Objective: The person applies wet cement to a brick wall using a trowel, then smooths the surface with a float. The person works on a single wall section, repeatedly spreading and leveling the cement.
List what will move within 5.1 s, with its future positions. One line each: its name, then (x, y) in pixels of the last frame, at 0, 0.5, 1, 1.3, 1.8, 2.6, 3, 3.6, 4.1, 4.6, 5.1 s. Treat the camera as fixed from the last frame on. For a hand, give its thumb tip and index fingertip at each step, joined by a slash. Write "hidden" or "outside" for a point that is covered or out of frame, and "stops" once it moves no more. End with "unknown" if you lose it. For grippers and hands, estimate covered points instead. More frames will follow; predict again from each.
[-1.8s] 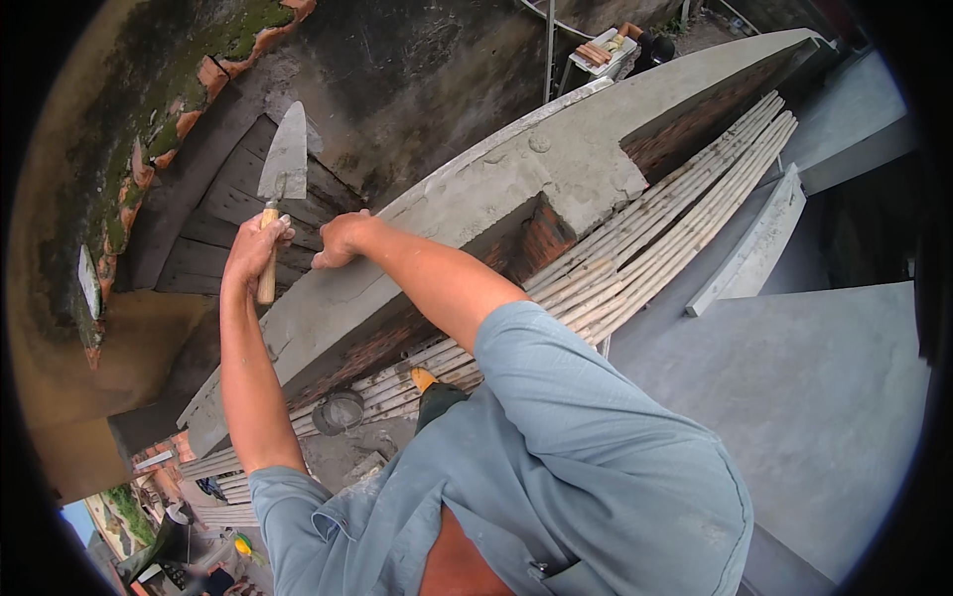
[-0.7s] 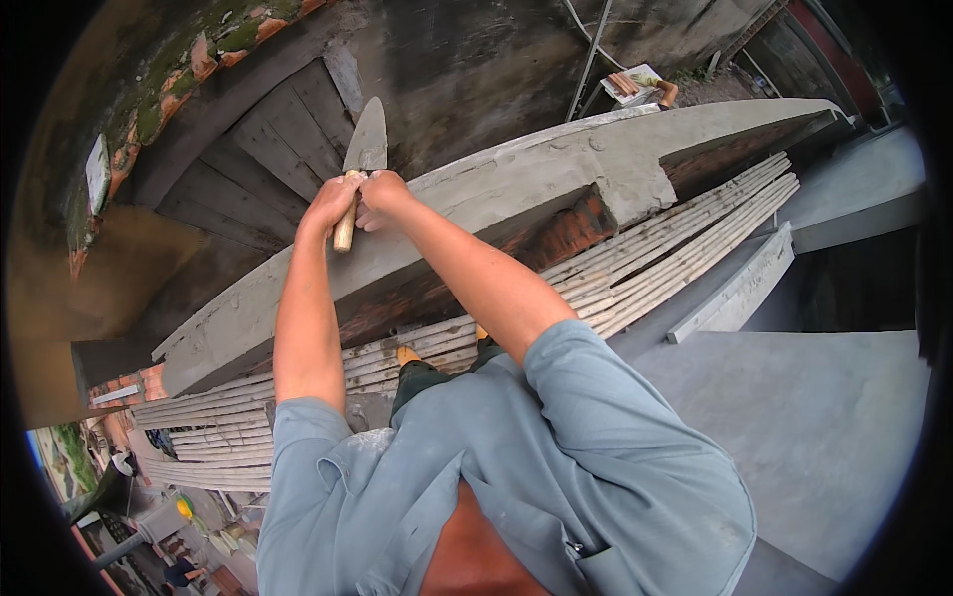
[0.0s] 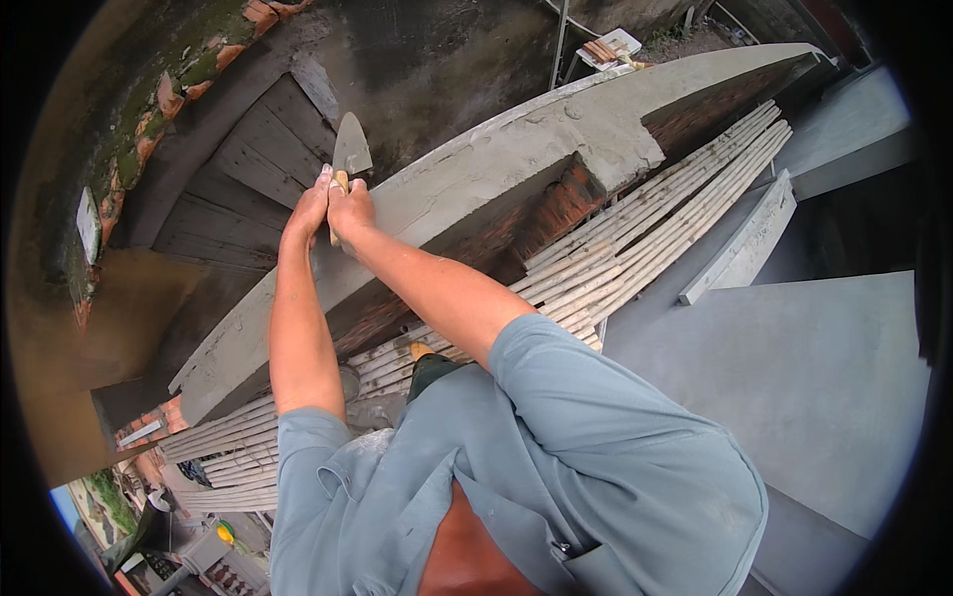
steel trowel with wooden handle: (347, 170) (452, 152) (474, 194) (547, 153) (608, 127) (578, 146) (613, 127) (471, 194) (543, 148) (432, 139) (357, 148)
left hand: (325, 168)/(337, 189) (341, 168)/(349, 193) (345, 172)/(348, 193) (346, 177)/(344, 193) (342, 182)/(342, 195) (343, 186)/(344, 200) (344, 188)/(345, 197) (343, 184)/(348, 198) (343, 181)/(347, 192) (353, 176)/(355, 187) (356, 175)/(357, 187)
right hand: (334, 184)/(350, 187) (497, 197)/(495, 169) (522, 221)/(517, 192) (585, 181)/(583, 159) (640, 149)/(637, 131) (606, 159)/(610, 160) (637, 145)/(642, 139) (506, 219)/(512, 202) (570, 169)/(576, 157) (454, 171)/(472, 172) (373, 154)/(393, 160)

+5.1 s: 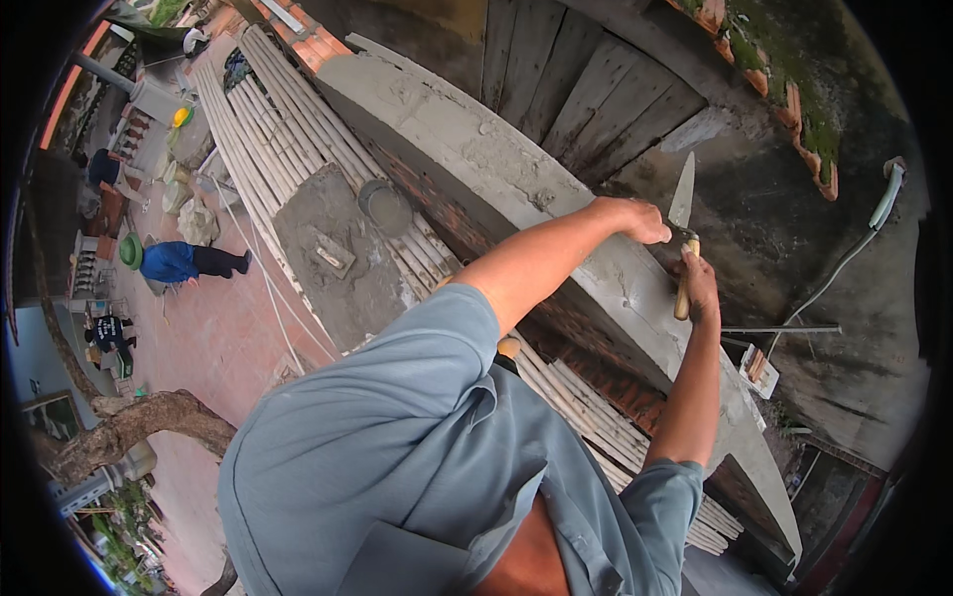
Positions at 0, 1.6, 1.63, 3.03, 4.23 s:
steel trowel with wooden handle: (683, 228) (451, 122) (427, 128) (412, 153) (482, 238)
left hand: (664, 236)/(645, 231) (459, 173)/(445, 160) (422, 178)/(411, 168) (389, 184)/(394, 181) (474, 253)/(455, 257)
right hand: (683, 247)/(676, 263) (656, 242)/(652, 252) (653, 243)/(651, 252) (620, 239)/(631, 248) (657, 226)/(656, 244)

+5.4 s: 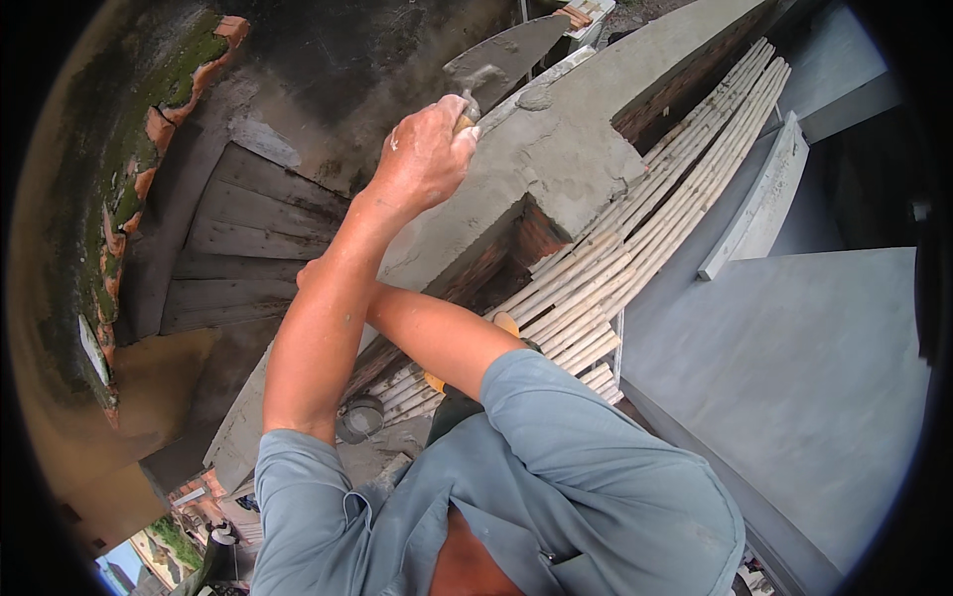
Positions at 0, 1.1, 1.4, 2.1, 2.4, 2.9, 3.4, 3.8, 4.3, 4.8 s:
steel trowel with wooden handle: (479, 82) (531, 122) (530, 118) (474, 158) (489, 160) (476, 170) (427, 131) (421, 162) (367, 172) (186, 449)
left hand: (470, 131)/(456, 119) (528, 113)/(512, 138) (523, 106)/(511, 135) (466, 151)/(445, 176) (476, 167)/(448, 178) (461, 172)/(432, 174) (419, 135)/(398, 147) (408, 165)/(386, 175) (349, 177)/(333, 190) (195, 463)/(206, 467)
right hand: (291, 296)/(293, 290) (294, 301)/(288, 285) (291, 296)/(285, 283) (283, 292)/(288, 280) (293, 306)/(294, 296) (292, 299)/(284, 289) (294, 299)/(277, 269) (299, 302)/(289, 281) (307, 308)/(312, 289) (311, 282)/(328, 264)

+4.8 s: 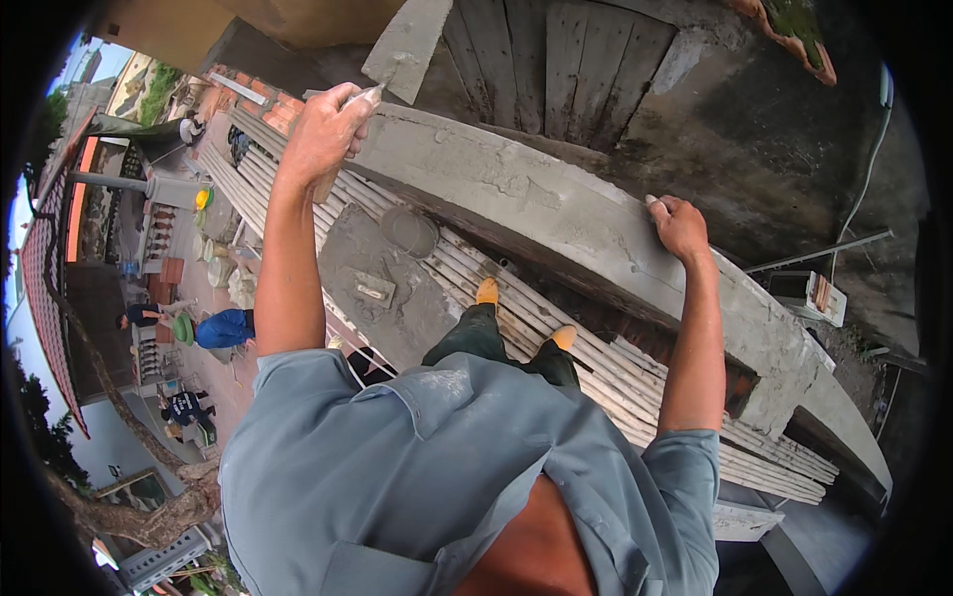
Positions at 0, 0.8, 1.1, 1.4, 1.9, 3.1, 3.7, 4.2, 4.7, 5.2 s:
steel trowel with wooden handle: (387, 77) (284, 193) (320, 173) (320, 142) (334, 155) (386, 180) (469, 185) (272, 229) (347, 324) (340, 306)
left hand: (371, 97)/(369, 114) (275, 216)/(278, 217) (302, 193)/(298, 192) (302, 153)/(298, 158) (320, 159)/(319, 179) (367, 185)/(364, 204) (449, 197)/(436, 197) (268, 237)/(278, 247) (353, 315)/(356, 319) (346, 307)/(347, 309)
right hand: (650, 198)/(658, 204) (677, 203)/(684, 225) (674, 205)/(683, 225) (672, 206)/(682, 224) (669, 204)/(681, 219) (660, 204)/(671, 211) (663, 206)/(675, 216) (681, 200)/(689, 219) (705, 191)/(708, 205) (702, 195)/(719, 206)

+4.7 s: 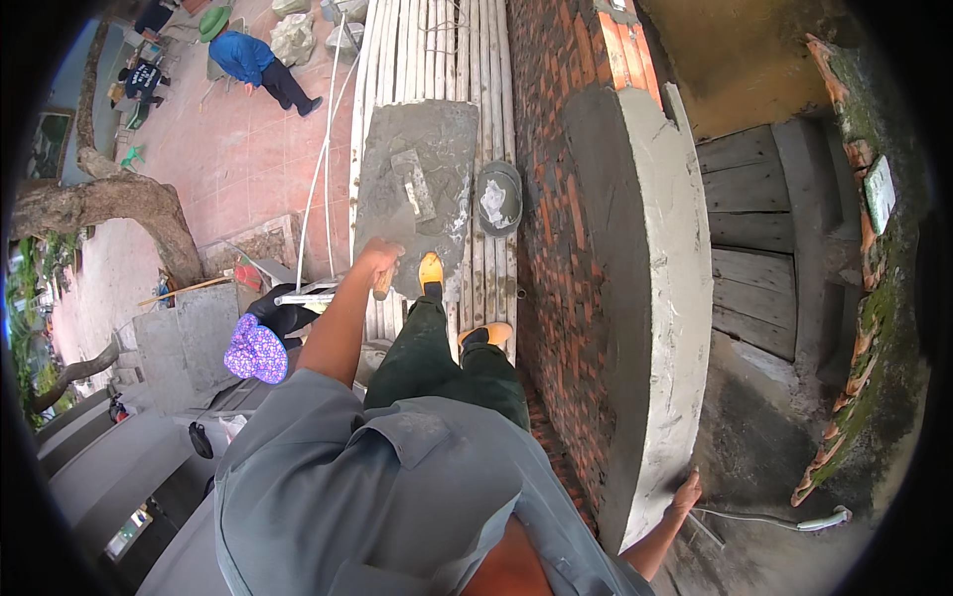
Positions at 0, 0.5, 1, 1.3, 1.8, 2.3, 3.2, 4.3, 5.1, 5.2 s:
steel trowel with wooden handle: (390, 246) (395, 212) (411, 157) (440, 153) (440, 153) hidden hidden hidden hidden hidden
white rectangular foam float: (879, 194) (879, 194) (879, 194) (879, 194) (879, 194) (879, 194) (876, 172) (689, 156) (680, 156) (684, 203)
left hand: (405, 246)/(402, 249) (400, 221)/(397, 222) (393, 168)/(390, 167) (407, 122)/(396, 119) (822, 110)/(797, 56) (861, 124)/(849, 78) (848, 142)/(846, 110) (641, 177)/(665, 137) (641, 182)/(665, 147) (640, 223)/(671, 191)
right hand: (697, 467)/(687, 467) (694, 467)/(690, 473) (690, 472)/(683, 477) (683, 465)/(674, 471) (682, 459)/(676, 462) (683, 454)/(677, 457) (682, 454)/(674, 457) (683, 462)/(675, 466) stops

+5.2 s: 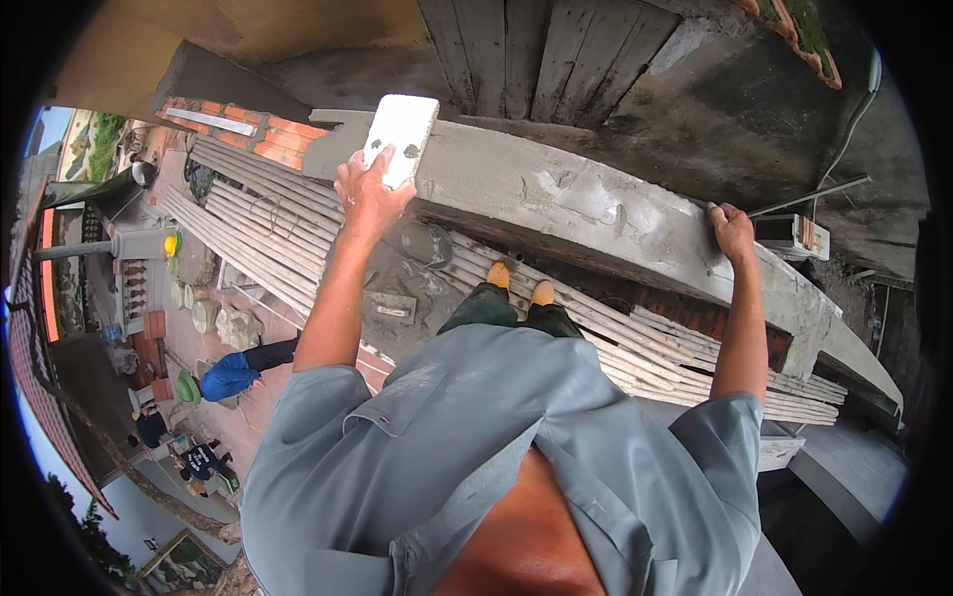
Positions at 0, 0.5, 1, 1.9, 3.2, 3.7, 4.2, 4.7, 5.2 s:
white rectangular foam float: (398, 142) (584, 194) (570, 192) (570, 194) (600, 212) (628, 216) (613, 209) (657, 224) (652, 228)
left hand: (406, 187)/(389, 148) (569, 195)/(563, 150) (595, 138)/(564, 154) (599, 143)/(570, 160) (598, 145)/(567, 159) (595, 142)/(566, 154) (589, 138)/(565, 153) (583, 145)/(558, 151) (570, 156)/(555, 158)
right hand: (713, 206)/(719, 208) (707, 207)/(714, 208) (705, 203)/(712, 205) (571, 194)/(590, 171) (601, 194)/(622, 176) (611, 232)/(627, 186) (616, 248)/(613, 191) (662, 247)/(676, 204) (700, 205)/(705, 213)

